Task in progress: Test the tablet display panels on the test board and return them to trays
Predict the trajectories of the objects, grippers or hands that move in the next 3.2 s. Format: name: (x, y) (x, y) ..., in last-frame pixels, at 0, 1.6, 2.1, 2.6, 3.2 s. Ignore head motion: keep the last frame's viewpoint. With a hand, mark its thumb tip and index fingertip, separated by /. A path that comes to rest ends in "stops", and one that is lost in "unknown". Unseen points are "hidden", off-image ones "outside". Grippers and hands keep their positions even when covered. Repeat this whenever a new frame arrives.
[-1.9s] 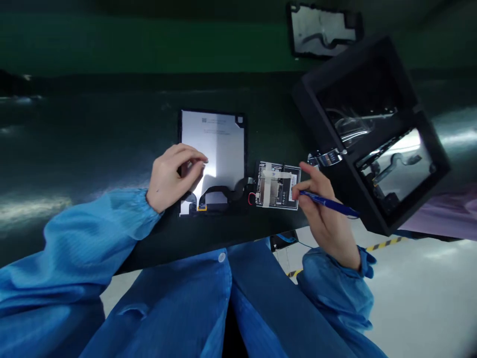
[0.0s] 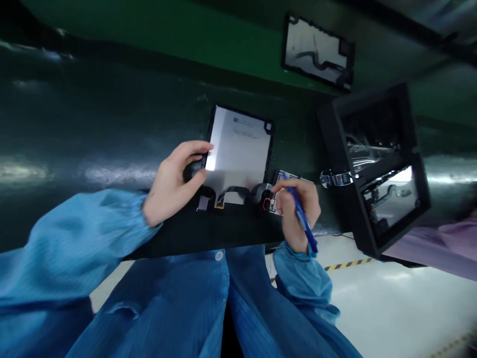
blue pen: (302, 219) (324, 206) (312, 202) (296, 200) (265, 236)
tablet display panel: (237, 159) (205, 181) (207, 176) (216, 175) (229, 174)
clear protective film: hidden (205, 184) (207, 178) (216, 177) (229, 174)
left hand: (204, 171)/(214, 150) (182, 158)/(175, 146) (180, 156)/(168, 143) unknown
right hand: (279, 189)/(277, 185) (315, 188)/(311, 190) (308, 186)/(305, 197) (296, 189)/(295, 188) (246, 226)/(249, 222)

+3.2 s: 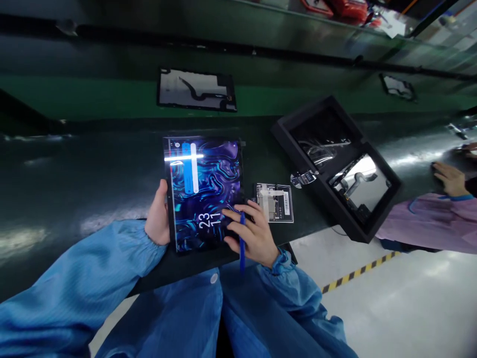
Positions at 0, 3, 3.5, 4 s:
blue pen: (242, 242) (264, 153) (264, 151) (296, 158)
tablet display panel: (205, 194) (222, 205) (232, 205) (217, 200)
clear protective film: (205, 194) (171, 154) (172, 155) (216, 198)
left hand: (170, 179)/(196, 186) (188, 188)/(207, 187) (193, 186)/(214, 184) (184, 189)/(203, 186)
right hand: (225, 237)/(226, 232) (251, 136)/(241, 139) (254, 135)/(242, 139) (280, 133)/(273, 132)

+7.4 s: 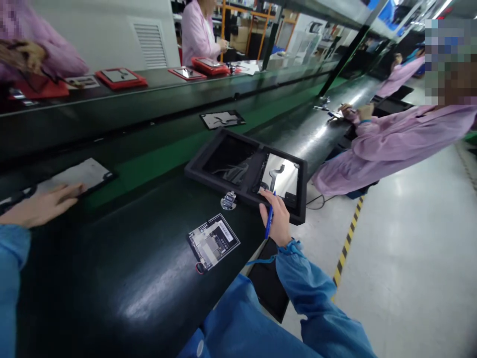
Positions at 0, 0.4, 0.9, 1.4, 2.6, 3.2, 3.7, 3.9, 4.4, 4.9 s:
blue pen: (270, 218) (263, 225) (265, 224) (248, 237) (187, 273) (174, 251) (177, 280) (174, 276) (177, 272) (154, 235)
tablet display panel: (71, 183) outside stops
tablet display panel: (230, 161) (230, 161) (240, 153) (94, 221) (144, 249) (149, 246) (151, 243) (150, 244) (150, 243) (149, 252)
left hand: (94, 188)/(93, 184) (225, 171)/(211, 158) (230, 160)/(227, 152) (74, 243)/(58, 202) (121, 264)/(123, 244) (140, 264)/(138, 247) (136, 262)/(137, 248) (136, 262)/(137, 249) (135, 262)/(136, 248) (128, 264)/(128, 246)
right hand: (259, 204)/(257, 194) (258, 213)/(255, 209) (258, 213)/(257, 210) (234, 228)/(234, 222) (144, 273)/(160, 272) (144, 243)/(150, 243) (134, 283)/(152, 282) (138, 281)/(158, 284) (143, 276)/(160, 278) (126, 239)/(140, 229)

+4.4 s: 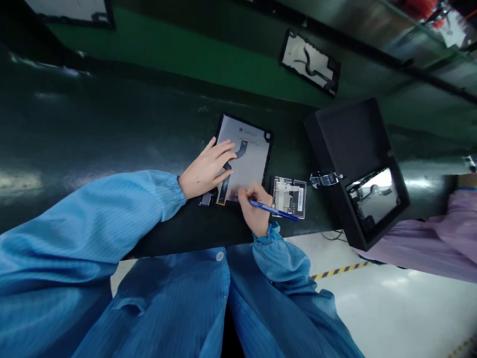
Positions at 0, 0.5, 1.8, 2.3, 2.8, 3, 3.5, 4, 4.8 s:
blue pen: (274, 211) (270, 164) (302, 206) (302, 207) (301, 206) (299, 206) (289, 203) (281, 211) (343, 198)
tablet display panel: (241, 163) (244, 172) (240, 169) (240, 169) (240, 169) (240, 169) (239, 169) (247, 177) (298, 187)
left hand: (231, 170)/(237, 160) (235, 170)/(240, 154) (267, 196)/(267, 195) (268, 197)/(266, 195) (268, 197)/(266, 197) (268, 196)/(266, 197) (269, 196)/(264, 198) (216, 176)/(213, 165) (246, 154)/(253, 163)
right hand: (241, 188)/(251, 201) (250, 148)/(260, 148) (293, 185)/(288, 185) (293, 185)/(287, 186) (291, 186)/(286, 187) (287, 188)/(286, 187) (274, 192)/(278, 185) (255, 227)/(281, 175) (327, 177)/(342, 151)

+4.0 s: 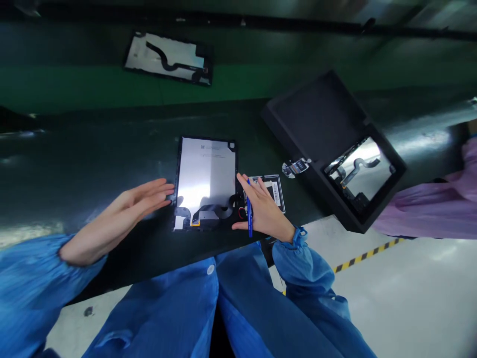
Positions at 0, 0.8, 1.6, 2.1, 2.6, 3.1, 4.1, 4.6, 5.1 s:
blue pen: (250, 209) (296, 183) (280, 198) (285, 205) (236, 210) (229, 214) (282, 218) (229, 162) (254, 164)
tablet display panel: (206, 184) (250, 183) (189, 186) (194, 186) (195, 184) (196, 185) (211, 193) (209, 203) (211, 200)
clear protective film: hidden (250, 183) (189, 186) (192, 186) (193, 185) (194, 185) (207, 194) (187, 202) (190, 167)
left hand: (166, 192)/(168, 180) (190, 163)/(207, 169) (150, 172)/(176, 170) (153, 179)/(178, 172) (154, 182)/(179, 174) (153, 179)/(182, 176) (165, 187)/(188, 182) (177, 190)/(199, 194) (172, 187)/(197, 186)
right hand: (231, 231)/(238, 174) (272, 166)/(283, 135) (272, 183)/(270, 190) (277, 179)/(272, 180) (225, 196)/(248, 163) (210, 203)/(244, 165) (256, 197)/(258, 201) (180, 138)/(201, 157) (220, 172)/(241, 101)

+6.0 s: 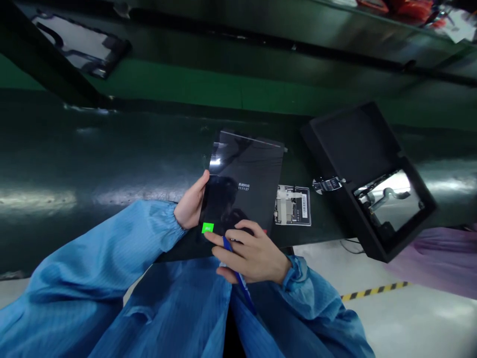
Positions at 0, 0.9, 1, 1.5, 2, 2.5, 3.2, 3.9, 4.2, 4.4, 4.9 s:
blue pen: (238, 272) (259, 216) (265, 217) (322, 190) (310, 187) (308, 165) (294, 152) stops
tablet display panel: (241, 189) (247, 194) (247, 193) (248, 198) (247, 204) (244, 202) (241, 203) (242, 204) stops
clear protective film: (241, 189) (247, 194) (247, 193) (257, 193) (254, 190) (195, 154) (189, 145) (187, 141) stops
left hand: (207, 174)/(233, 181) (217, 179)/(236, 183) (217, 179)/(238, 184) (217, 183)/(231, 182) (223, 187)/(234, 186) (216, 180)/(238, 187) (216, 182)/(228, 182) (212, 181)/(231, 187) stops
right hand: (216, 264)/(217, 251) (242, 200)/(243, 191) (248, 199)/(248, 189) (300, 160)/(301, 175) (270, 164)/(280, 177) (283, 169)/(293, 124) (287, 134)/(267, 134) (283, 134)/(265, 136) stops

